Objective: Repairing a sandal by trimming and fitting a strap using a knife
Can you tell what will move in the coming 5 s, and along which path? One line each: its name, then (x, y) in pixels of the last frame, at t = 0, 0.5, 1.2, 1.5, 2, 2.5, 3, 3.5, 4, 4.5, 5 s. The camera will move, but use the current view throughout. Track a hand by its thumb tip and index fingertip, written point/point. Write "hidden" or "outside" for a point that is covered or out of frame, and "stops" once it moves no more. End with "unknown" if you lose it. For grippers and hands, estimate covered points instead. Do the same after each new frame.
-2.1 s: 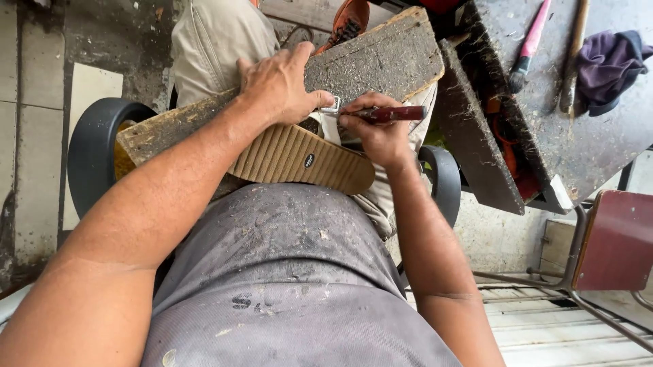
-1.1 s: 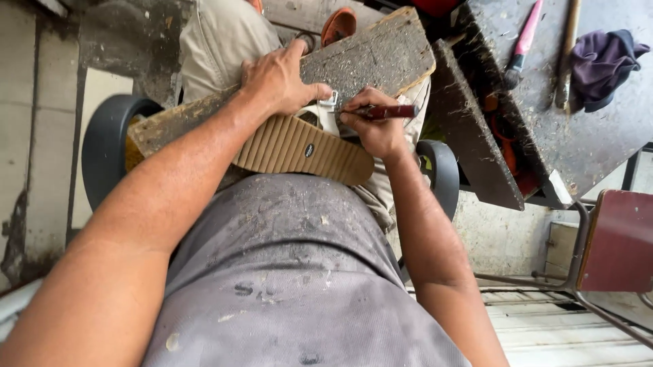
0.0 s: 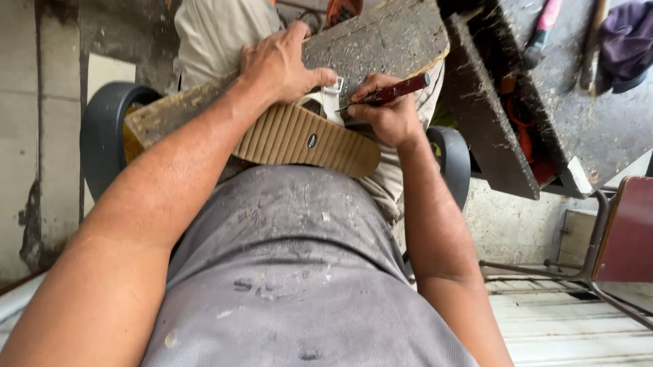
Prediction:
knife with dark red handle: (388, 94) (385, 103) (378, 101) (376, 102) (374, 103) (376, 107) (380, 105) (384, 106) (389, 103) (390, 100) (380, 102)
left hand: (338, 76)/(305, 34) (337, 78)/(302, 39) (339, 75)/(301, 41) (338, 82)/(302, 41) (338, 81)/(303, 43) (338, 82)/(303, 42) (340, 81)/(302, 48) (339, 80)/(303, 43) (339, 77)/(304, 38) (339, 76)/(304, 34) (340, 77)/(304, 42)
right hand: (348, 111)/(359, 103) (345, 109)/(352, 107) (339, 106)/(347, 101) (336, 115)/(345, 110) (335, 114)/(344, 111) (337, 115)/(346, 115) (339, 116)/(353, 115) (341, 115)/(354, 113) (347, 116)/(360, 112) (346, 115)/(360, 110) (336, 111)/(347, 109)

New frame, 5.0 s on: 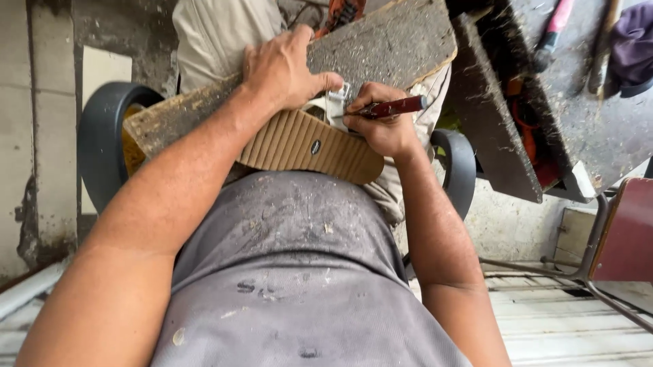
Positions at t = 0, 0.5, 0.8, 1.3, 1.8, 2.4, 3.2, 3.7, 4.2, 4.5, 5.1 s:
right hand: (341, 117)/(352, 114) (342, 119)/(352, 114) (340, 120)/(351, 115) (341, 114)/(352, 112) (344, 105)/(358, 102) (344, 111)/(358, 110) (347, 105)/(358, 100) (340, 116)/(353, 110) (343, 118)/(353, 116) (346, 113)/(355, 108) (346, 105)/(357, 105)

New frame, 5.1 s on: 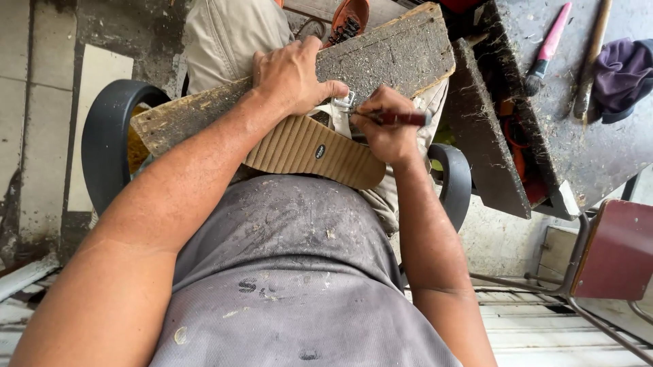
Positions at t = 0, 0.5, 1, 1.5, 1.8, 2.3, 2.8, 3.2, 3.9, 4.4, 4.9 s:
tan sandal with white straps: (313, 148) (312, 148) (311, 148) (310, 167) (304, 177) (300, 163) stops
knife with dark red handle: (389, 118) (395, 110) (389, 114) (415, 149) (440, 183) (411, 189) (353, 203) (366, 220) (362, 196) (387, 172) (436, 168)
left hand: (352, 90)/(316, 51) (352, 90)/(317, 48) (351, 91)/(319, 44) (348, 118)/(316, 110) (342, 180)/(340, 179) (344, 188)/(341, 177) (336, 169)/(341, 166) (336, 176)/(341, 170) (337, 167)/(342, 156) (334, 177)/(346, 167) (322, 172)/(338, 161)
right hand: (351, 115)/(362, 115) (353, 117)/(366, 112) (349, 126)/(360, 121) (387, 159)/(395, 151) (403, 199)/(416, 186) (380, 181)/(395, 191) (344, 178)/(359, 196) (343, 205)/(362, 217) (347, 174)/(371, 193) (361, 180)/(373, 180) (407, 175)/(422, 178)

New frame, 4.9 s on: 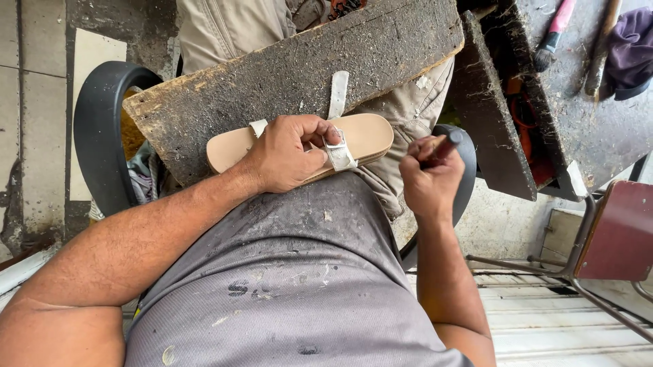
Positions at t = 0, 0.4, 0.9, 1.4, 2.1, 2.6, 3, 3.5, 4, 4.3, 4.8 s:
knife with dark red handle: (439, 150) (357, 171) (346, 162) (356, 176) (455, 171) (414, 167) (400, 162) (401, 163) (365, 192) (357, 202) (351, 200)
left hand: (320, 154)/(336, 143) (332, 154)/(344, 146) (329, 167)/(343, 163) (318, 143)/(327, 129) (338, 137)/(343, 110) (341, 140)/(344, 122) (332, 132)/(335, 123) (336, 133)/(339, 124) (337, 130)/(340, 121) stops
right hand: (408, 158)/(424, 160) (349, 157)/(367, 166) (350, 169)/(360, 166) (362, 180)/(368, 174) (435, 154)/(410, 153) (357, 169)/(372, 164) (349, 162)/(361, 160) (351, 170)/(363, 166) (340, 162)/(356, 179) (346, 176)/(356, 187) (343, 167)/(356, 178)

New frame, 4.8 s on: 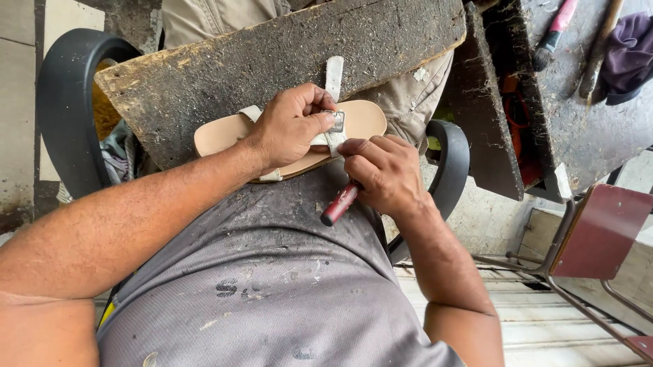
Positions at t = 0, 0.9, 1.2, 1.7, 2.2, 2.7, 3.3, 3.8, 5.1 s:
tan sandal with white straps: (292, 140) (292, 140) (292, 139) (292, 138) (290, 139) (289, 137) (300, 101) (298, 103) (291, 115)
knife with dark red handle: (347, 196) (335, 193) (336, 198) (366, 155) (391, 156) (374, 149) (380, 145) (471, 155) (397, 147)
left hand: (330, 118)/(333, 110) (337, 117)/(339, 110) (336, 116)/(338, 108) (334, 118)/(339, 110) (333, 115)/(337, 107) (335, 119)/(339, 112) (346, 103)/(367, 76) (349, 99)/(376, 84) (348, 113)/(374, 92)
right hand: (340, 161)/(352, 174) (331, 160)/(343, 175) (329, 173)/(343, 180) (352, 144)/(365, 156) (372, 158)/(381, 163) (357, 151)/(354, 156) (345, 164)/(379, 155) (443, 159)/(420, 145) (352, 145)/(365, 141)

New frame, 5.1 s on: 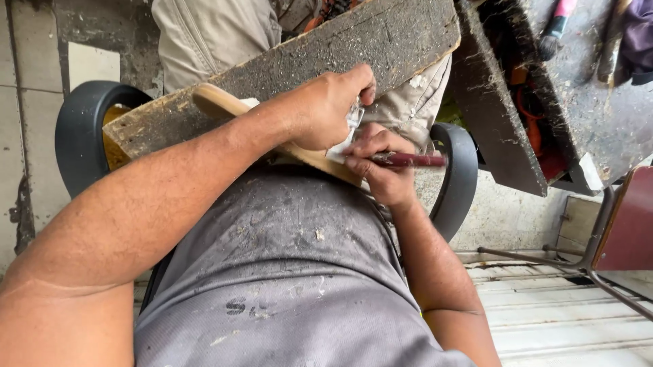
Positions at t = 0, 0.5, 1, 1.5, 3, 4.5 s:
tan sandal with white straps: (284, 139) (285, 138) (284, 138) (283, 137) (290, 139) (285, 92)
knife with dark red handle: (393, 159) (399, 158) (396, 161) (403, 160) (411, 161) (382, 169)
left hand: (340, 130)/(364, 106) (336, 126)/(364, 109) (333, 124)/(363, 98) (352, 121)/(360, 100) (357, 124)/(366, 104) (351, 110)/(358, 76)
right hand: (347, 161)/(359, 157) (357, 158)/(369, 152) (350, 155)/(364, 152) (358, 145)/(369, 150) (369, 167)/(381, 161) (354, 180)/(364, 170)

